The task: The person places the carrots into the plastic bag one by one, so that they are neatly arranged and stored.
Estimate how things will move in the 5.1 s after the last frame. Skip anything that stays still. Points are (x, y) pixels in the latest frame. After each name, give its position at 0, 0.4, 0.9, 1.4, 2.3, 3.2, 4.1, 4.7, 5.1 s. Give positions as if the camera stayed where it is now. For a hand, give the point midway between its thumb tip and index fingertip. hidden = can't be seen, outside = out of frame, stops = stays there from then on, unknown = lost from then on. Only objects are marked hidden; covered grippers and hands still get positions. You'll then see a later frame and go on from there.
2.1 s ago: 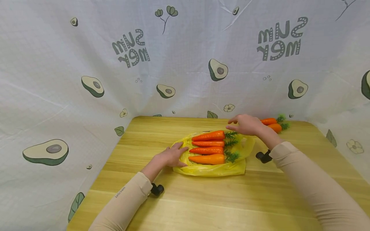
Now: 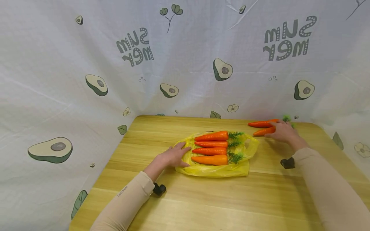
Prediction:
orange toy carrot: (269, 131) (270, 133) (269, 134) (270, 134) (269, 131) (265, 127) (254, 125) (242, 127) (233, 131)
right hand: (274, 131) (279, 134) (285, 135) (285, 134) (284, 131) (279, 128) (267, 125) (256, 127) (246, 132)

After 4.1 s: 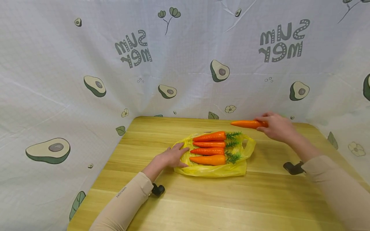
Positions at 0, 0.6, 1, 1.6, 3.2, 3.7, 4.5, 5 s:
orange toy carrot: (250, 124) (239, 127) (230, 131) (218, 137) (214, 143) stops
right hand: (264, 125) (252, 127) (243, 132) (231, 137) (228, 136) (245, 128) (261, 126) (267, 127)

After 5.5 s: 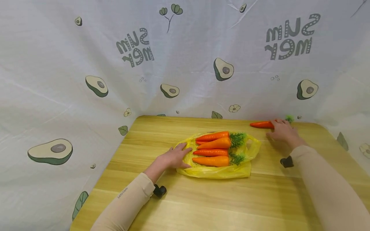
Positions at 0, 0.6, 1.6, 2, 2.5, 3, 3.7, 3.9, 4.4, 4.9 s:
red-orange toy carrot: (268, 125) (270, 128) (272, 133) (272, 133) (272, 134) (270, 129) (257, 124) (251, 125) (238, 131) (227, 139)
right hand: (277, 127) (283, 130) (291, 132) (290, 133) (289, 133) (285, 130) (272, 126) (266, 127) (254, 133) (243, 141)

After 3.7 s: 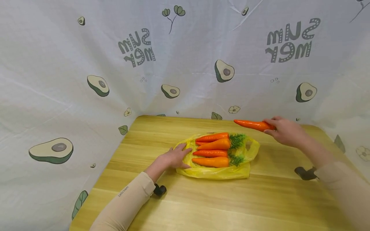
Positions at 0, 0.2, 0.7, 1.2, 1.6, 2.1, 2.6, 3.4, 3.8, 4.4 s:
red-orange toy carrot: (257, 126) (252, 126) (239, 132) (228, 141) (222, 145) (215, 151) stops
right hand: (271, 127) (266, 128) (254, 134) (243, 142) (238, 146) (232, 150) (231, 153) (231, 153) (241, 145) (268, 138)

